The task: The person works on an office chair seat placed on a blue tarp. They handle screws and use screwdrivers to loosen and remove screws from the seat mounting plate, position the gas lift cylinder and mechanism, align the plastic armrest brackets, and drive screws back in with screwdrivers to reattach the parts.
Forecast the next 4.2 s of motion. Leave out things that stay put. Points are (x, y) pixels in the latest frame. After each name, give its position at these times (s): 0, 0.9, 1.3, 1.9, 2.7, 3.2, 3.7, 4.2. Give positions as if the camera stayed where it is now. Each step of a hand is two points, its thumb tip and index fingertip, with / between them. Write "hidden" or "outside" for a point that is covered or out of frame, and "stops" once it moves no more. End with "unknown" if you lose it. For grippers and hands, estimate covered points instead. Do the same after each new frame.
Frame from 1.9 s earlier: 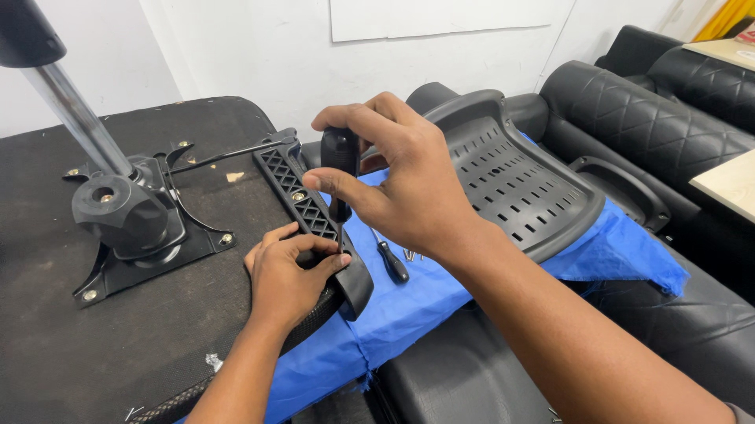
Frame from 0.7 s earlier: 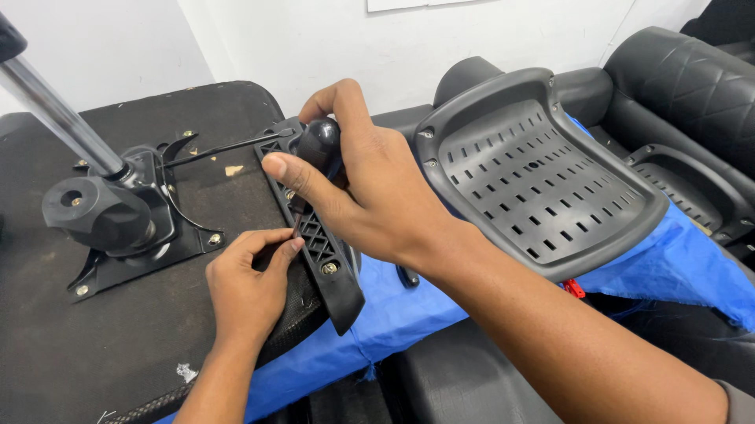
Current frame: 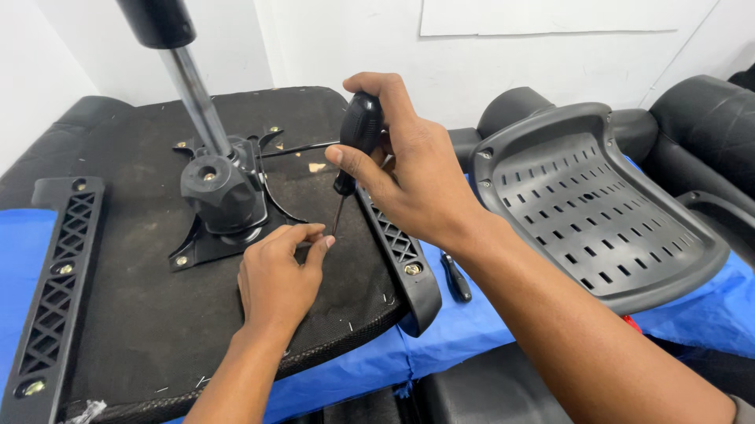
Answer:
large black-handled screwdriver: (352, 163) (262, 150) (255, 155) (270, 152) (271, 153) (266, 152) (268, 147) (282, 146)
left hand: (330, 240)/(320, 229) (299, 227)/(291, 225) (298, 230)/(291, 225) (298, 229)/(292, 224) (287, 239)/(287, 224) (289, 238)/(290, 228) stops
right hand: (333, 154)/(358, 89) (256, 140)/(237, 73) (263, 134)/(207, 77) (253, 135)/(237, 70) (270, 136)/(245, 77) (235, 131)/(262, 90) (232, 119)/(268, 85) (250, 105)/(293, 79)

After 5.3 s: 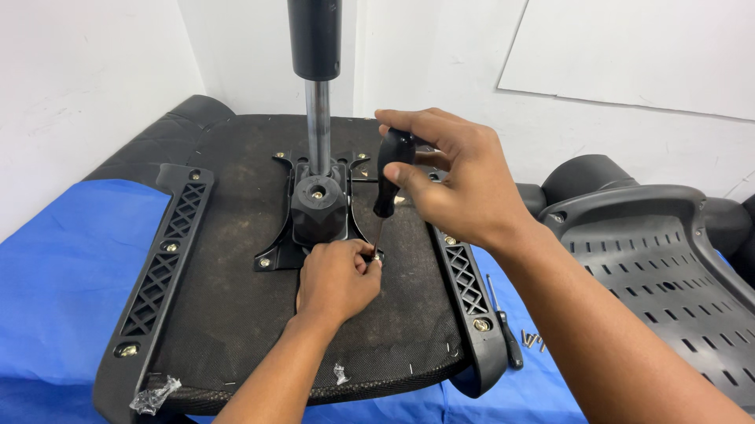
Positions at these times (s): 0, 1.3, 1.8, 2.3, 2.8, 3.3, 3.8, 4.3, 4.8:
right hand: (388, 173)/(376, 117) (370, 167)/(371, 108) (364, 164)/(380, 105) (361, 163)/(374, 103) (386, 164)/(371, 105) (368, 161)/(368, 108) (377, 161)/(373, 112) (388, 158)/(372, 108) (374, 161)/(366, 121)

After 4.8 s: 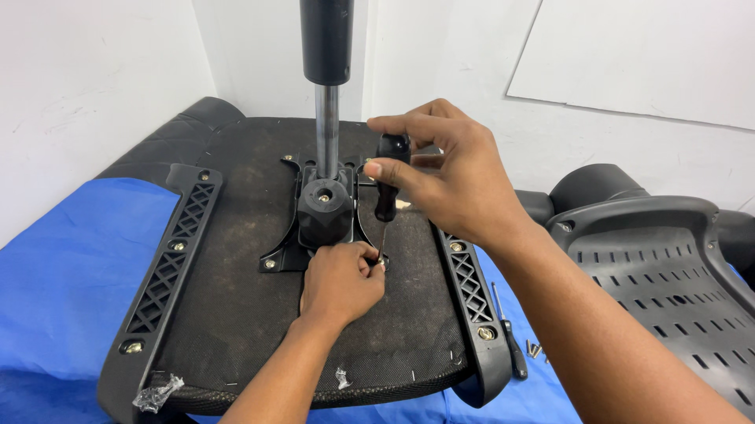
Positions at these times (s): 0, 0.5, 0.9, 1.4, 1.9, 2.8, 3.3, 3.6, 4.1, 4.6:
large black-handled screwdriver: (388, 196) (386, 198) (396, 194) (397, 190) (398, 191) (408, 189) (402, 188) (400, 189) (404, 190) (406, 187)
left hand: (377, 271)/(377, 258) (382, 271)/(373, 263) (389, 277)/(369, 270) (390, 285)/(375, 273) (396, 282)/(371, 268) (403, 284)/(375, 273) (400, 278)/(373, 273) (398, 275)/(368, 259) (399, 275)/(372, 268) (400, 275)/(369, 262)
right hand: (382, 166)/(375, 126) (378, 169)/(364, 122) (394, 164)/(385, 119) (397, 164)/(394, 121) (400, 161)/(395, 120) (419, 147)/(410, 114) (389, 164)/(412, 122) (386, 166)/(410, 126) (411, 163)/(407, 122) (394, 148)/(421, 120)

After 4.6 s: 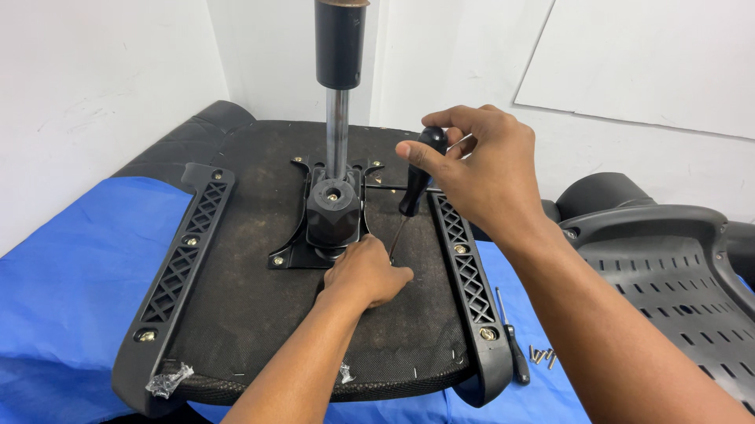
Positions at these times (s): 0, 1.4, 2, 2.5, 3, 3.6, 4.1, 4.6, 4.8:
large black-handled screwdriver: (414, 190) (416, 194) (446, 186) (448, 186) (432, 230) (413, 242) (408, 236) stops
brass-coloured screw: (392, 260) (390, 267) hidden hidden (367, 262) (406, 269) (469, 264) (552, 304) (558, 330)
left hand: (405, 277)/(376, 263) (403, 279)/(378, 265) (382, 265)/(376, 271) (376, 252)/(363, 259) (377, 265)/(372, 266) (400, 273)/(399, 266) (464, 264)/(464, 255) (470, 265)/(468, 260) (466, 266)/(465, 261)
right hand: (403, 152)/(430, 125) (438, 161)/(437, 126) (478, 153)/(484, 129) (482, 153)/(491, 133) (441, 249)/(469, 237) (427, 277)/(435, 258) (476, 272)/(477, 264) (548, 310)/(547, 312) (558, 337)/(555, 338)

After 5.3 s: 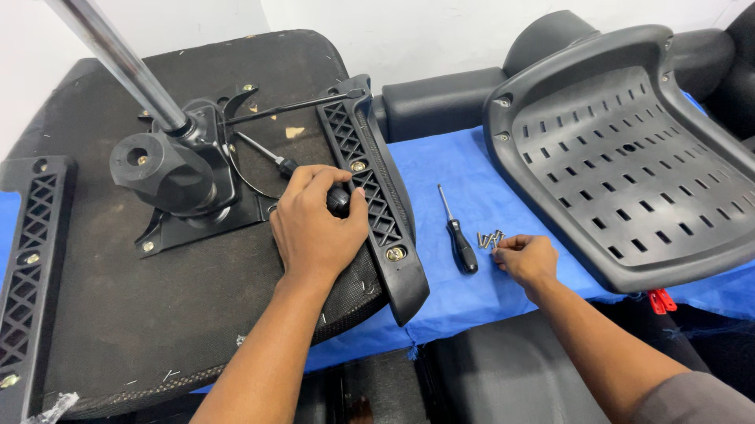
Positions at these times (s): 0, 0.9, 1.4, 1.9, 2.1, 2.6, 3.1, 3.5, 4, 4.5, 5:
large black-handled screwdriver: (293, 170) (321, 189) (308, 195) (164, 167) (111, 164) (61, 160) (40, 157) (39, 170) (27, 169) (23, 175) (26, 181)
left hand: (358, 191)/(348, 185) (382, 228)/(371, 197) (323, 270)/(257, 222) (98, 285)/(74, 261) (94, 276)/(77, 245) (94, 255)/(96, 234) (105, 250)/(105, 233) (117, 253)/(112, 234) (116, 254)/(108, 240) (124, 253)/(113, 250) (125, 252)/(112, 256)
right hand: (495, 253)/(498, 250) (405, 213)/(402, 176) (291, 247)/(270, 207) (98, 215)/(82, 100) (28, 211)/outside outside outside outside outside outside outside

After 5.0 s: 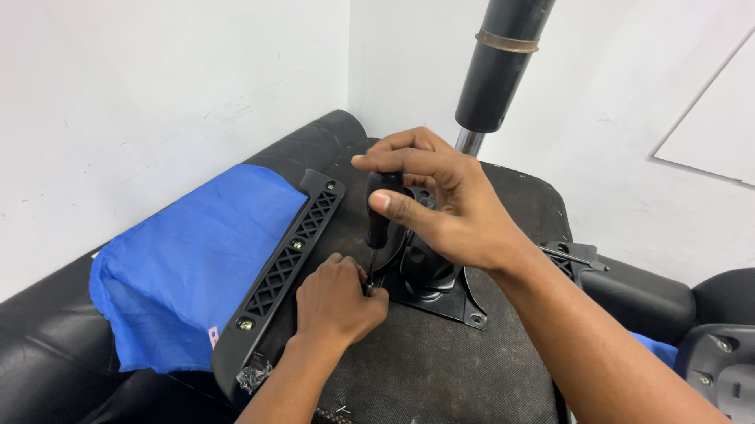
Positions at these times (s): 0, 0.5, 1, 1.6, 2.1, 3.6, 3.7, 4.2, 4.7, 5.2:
large black-handled screwdriver: (379, 224) (391, 215) (393, 215) (391, 213) (391, 212) (396, 215) (396, 220) (398, 214) stops
right hand: (380, 200)/(363, 168) (394, 185)/(377, 157) (398, 183)/(387, 158) (397, 181)/(379, 155) (400, 177)/(380, 150) (408, 185)/(391, 158) (403, 187)/(394, 164) (406, 188)/(399, 156) (412, 179)/(402, 148) (402, 182)/(403, 157)

